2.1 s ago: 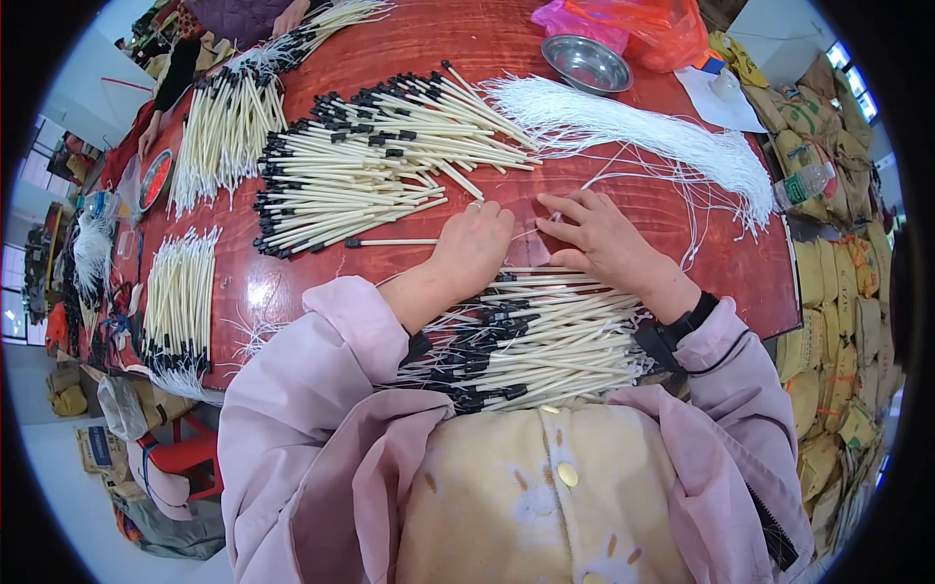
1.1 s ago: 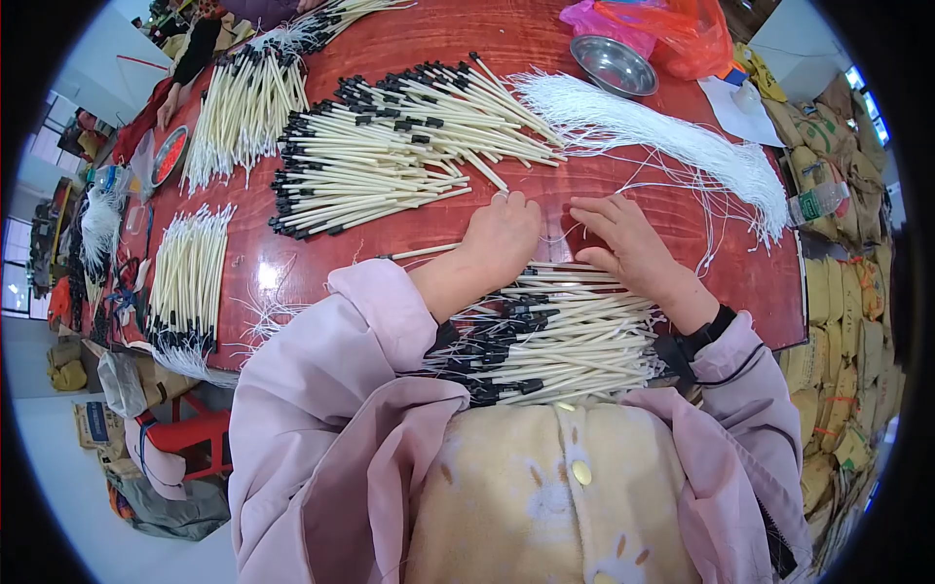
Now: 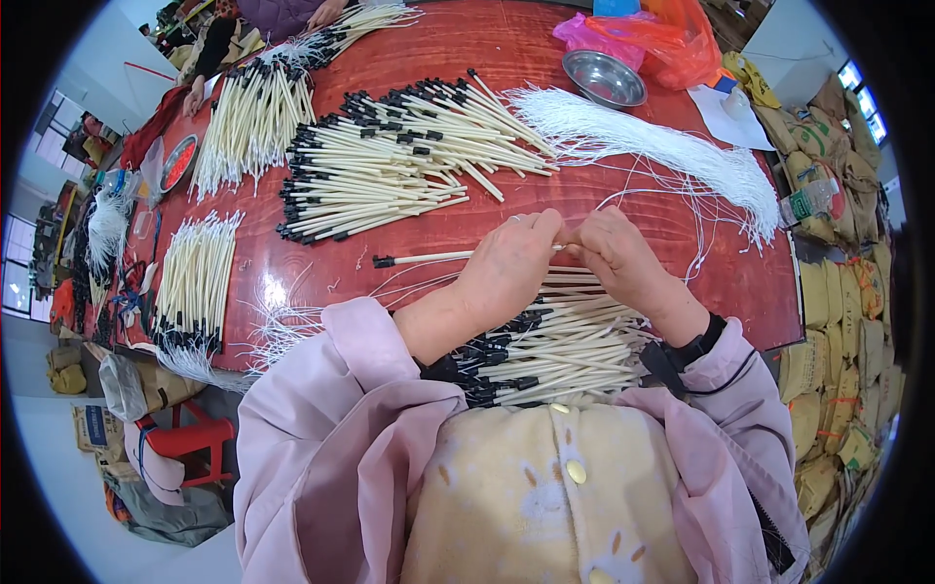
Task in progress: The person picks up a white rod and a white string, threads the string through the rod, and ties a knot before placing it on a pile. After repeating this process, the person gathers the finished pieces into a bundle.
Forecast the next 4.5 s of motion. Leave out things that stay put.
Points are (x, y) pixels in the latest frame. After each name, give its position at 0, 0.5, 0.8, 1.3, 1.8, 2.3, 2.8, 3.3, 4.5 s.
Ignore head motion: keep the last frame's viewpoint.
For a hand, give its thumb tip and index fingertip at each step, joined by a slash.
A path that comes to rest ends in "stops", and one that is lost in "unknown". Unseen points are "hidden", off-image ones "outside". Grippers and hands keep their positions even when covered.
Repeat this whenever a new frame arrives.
white rod with black tip: (467, 254) (470, 256) (474, 251) (483, 244) (472, 244) (480, 237) (466, 230) (565, 326) hidden
white string: (596, 209) (589, 218) (580, 223) (583, 221) (574, 229) (574, 229) (551, 232) (429, 332) hidden
left hand: (544, 253)/(549, 239) (548, 253)/(556, 240) (551, 264)/(567, 250) (562, 264)/(574, 245) (531, 263)/(538, 253) (389, 222)/(377, 176) (309, 206)/(312, 207) (189, 317)/(194, 318) (564, 175)/(559, 169)
right hand: (575, 255)/(564, 244) (571, 260)/(564, 246) (569, 265)/(568, 255) (575, 263)/(578, 254) (561, 267)/(561, 258) (565, 257)/(565, 253) (559, 237)/(558, 226) (655, 328)/(658, 309) (625, 243)/(623, 214)

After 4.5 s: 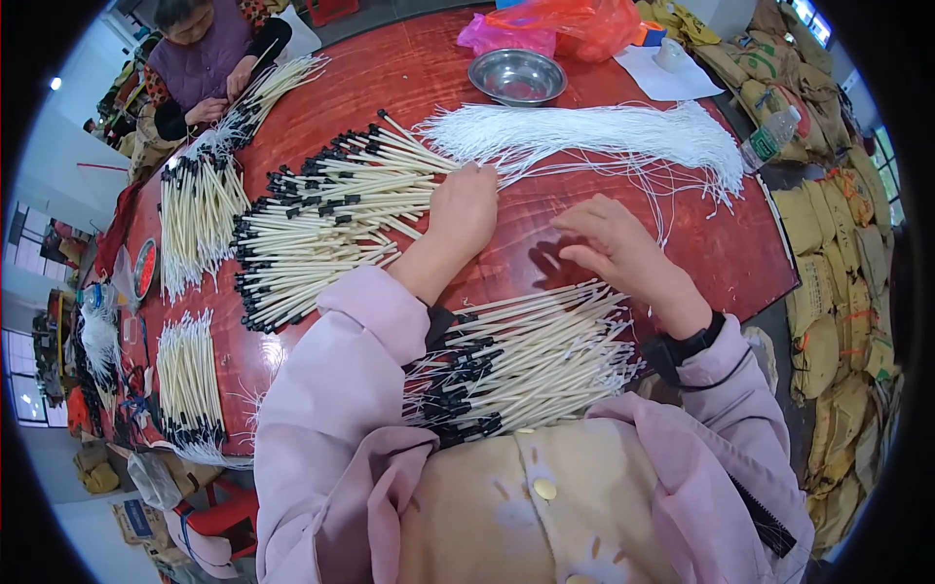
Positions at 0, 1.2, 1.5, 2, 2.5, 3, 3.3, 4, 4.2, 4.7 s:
white string: hidden (586, 187) (583, 217) (546, 238) (532, 225) (528, 254) (521, 260) stops
left hand: (495, 196)/(490, 191) (532, 196)/(532, 187) (513, 143)/(498, 136) (447, 268)/(434, 272) (409, 294)/(397, 302) (386, 296)/(374, 300) (325, 283)/(314, 281) (364, 320)/(363, 312) (371, 324)/(371, 316) unknown
right hand: (569, 257)/(560, 226) (566, 216)/(570, 213) (573, 228)/(576, 223) (552, 250)/(547, 235) (557, 260)/(542, 207) (557, 300)/(551, 238) (558, 297)/(551, 239) (555, 295)/(550, 244) (554, 297)/(552, 242) (551, 302)/(549, 246)

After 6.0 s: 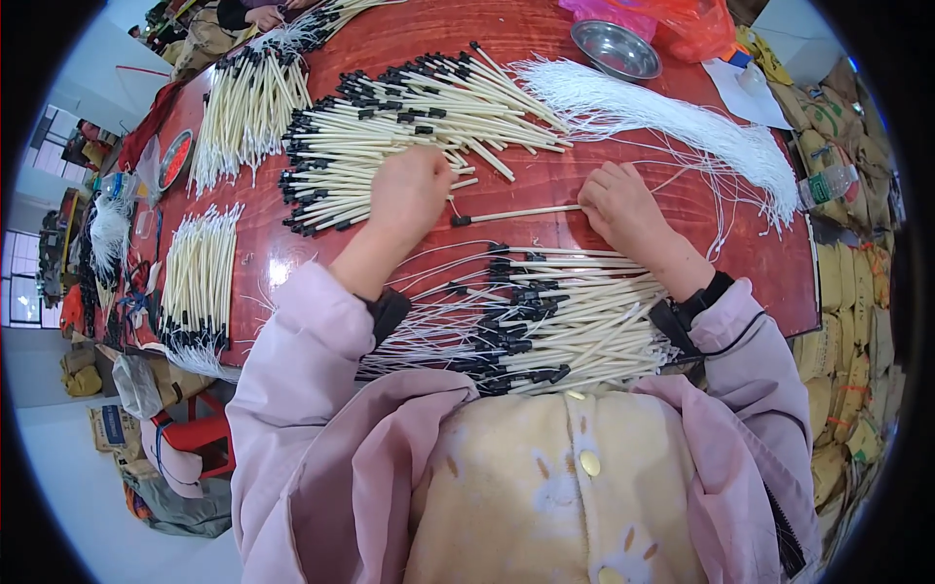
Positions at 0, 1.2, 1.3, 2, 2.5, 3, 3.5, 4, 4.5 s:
white string: hidden (681, 192) (685, 195) (599, 192) (590, 193) (578, 194) (585, 201) (572, 202) (572, 202)
left hand: (453, 171)/(436, 172) (619, 237)/(608, 226) (620, 236)/(610, 226) (460, 230)/(461, 228) (457, 226)/(447, 229) (444, 231)/(432, 238) (447, 229)/(432, 236) (389, 193)/(386, 181) (398, 201)/(403, 190)
right hand: (588, 208)/(586, 201) (656, 248)/(651, 217) (656, 247)/(652, 216) (614, 246)/(612, 192) (620, 247)/(615, 188) (603, 246)/(598, 183) (619, 257)/(615, 193) stops

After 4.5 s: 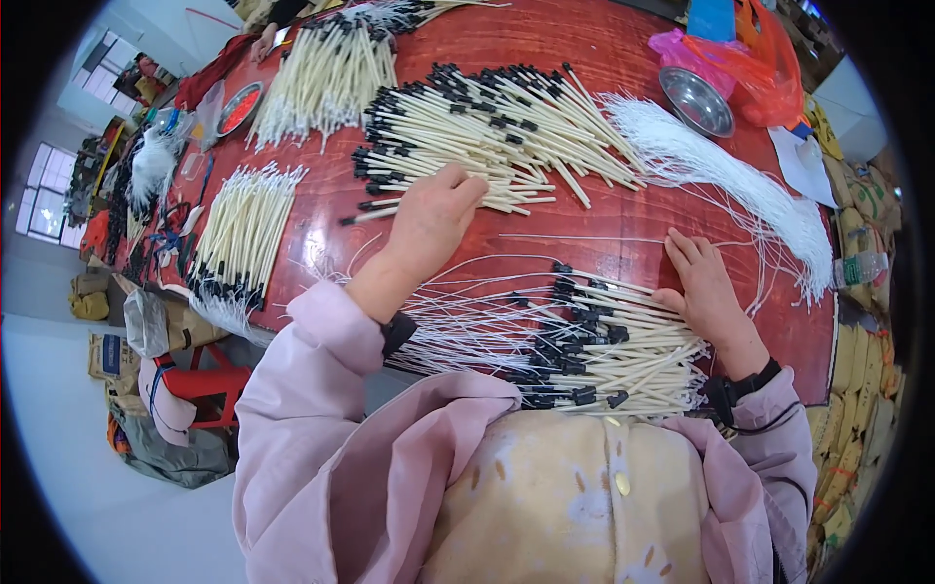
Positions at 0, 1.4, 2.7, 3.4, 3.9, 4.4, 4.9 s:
white rod with black tip: (412, 206) (416, 237) (420, 224) (420, 221) (422, 228) (422, 228) (469, 231)
left hand: (469, 203)/(476, 193) (469, 227)/(471, 220) (473, 214)/(474, 207) (475, 212)/(476, 206) (475, 225)/(479, 217) (475, 229)/(479, 222) (518, 232)/(523, 227)

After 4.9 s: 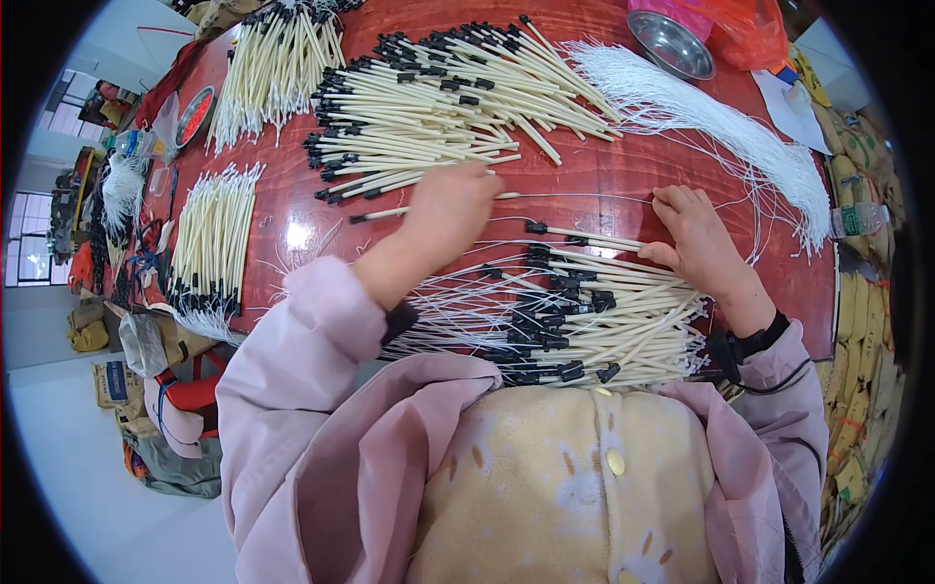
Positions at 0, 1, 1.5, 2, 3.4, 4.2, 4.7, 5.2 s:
white string: (617, 197) (616, 201) (515, 220) (483, 226) hidden hidden hidden hidden
white rod with black tip: (435, 204) (555, 193) (619, 241) (626, 247) hidden hidden hidden hidden
bundle of strung white rods: (602, 314) (602, 314) (602, 314) (612, 318) (603, 317) (611, 307) (613, 310) (594, 345)
left hand: (489, 199)/(494, 193) (483, 181)/(480, 176) (225, 222)/(222, 224) (644, 309)/(636, 217) (603, 359)/(645, 275) (607, 342)/(635, 269) (611, 346)/(622, 277) (594, 372)/(600, 347)
right hand: (641, 254)/(658, 201) (629, 209)/(630, 197) (703, 254)/(710, 252) (721, 284)/(723, 263) (695, 328)/(709, 290) (620, 416)/(623, 411) (622, 344)/(570, 361) (629, 349)/(577, 353)

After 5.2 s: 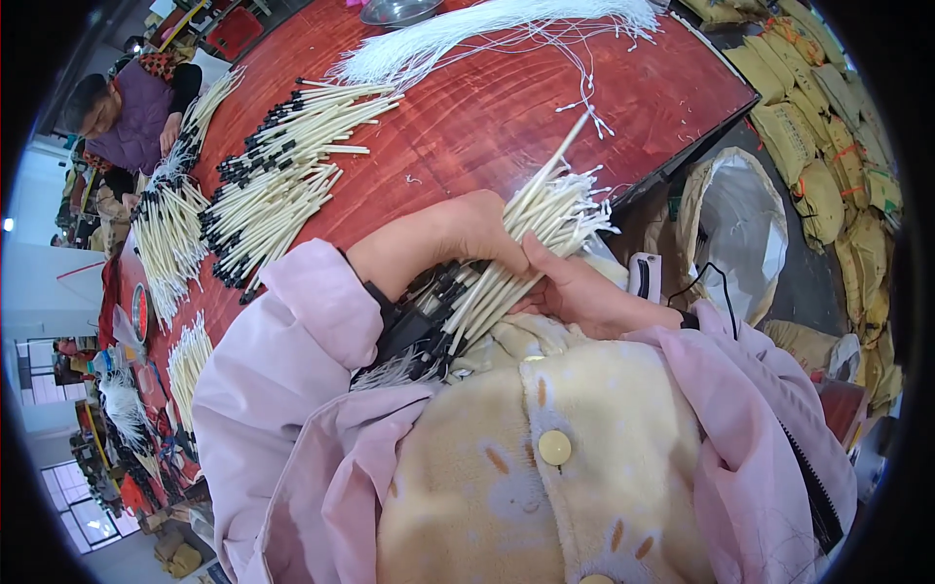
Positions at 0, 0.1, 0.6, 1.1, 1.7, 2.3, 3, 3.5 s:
bundle of strung white rods: (508, 255) (508, 259) (503, 263) (499, 261) (525, 253) (503, 233) (500, 238) (495, 218)
left hand: (519, 274)/(519, 254) (516, 279)/(518, 256) (517, 283)/(527, 255) (522, 287)/(535, 260) (558, 280)/(565, 250) (531, 247)/(539, 218) (518, 241)/(524, 222) (520, 222)/(526, 200)
right hand: (524, 230)/(498, 273) (522, 232)/(498, 270) (516, 241)/(492, 258) (513, 245)/(491, 259) (546, 234)/(514, 244) (520, 197)/(487, 209) (507, 197)/(487, 204) (508, 170)/(477, 179)

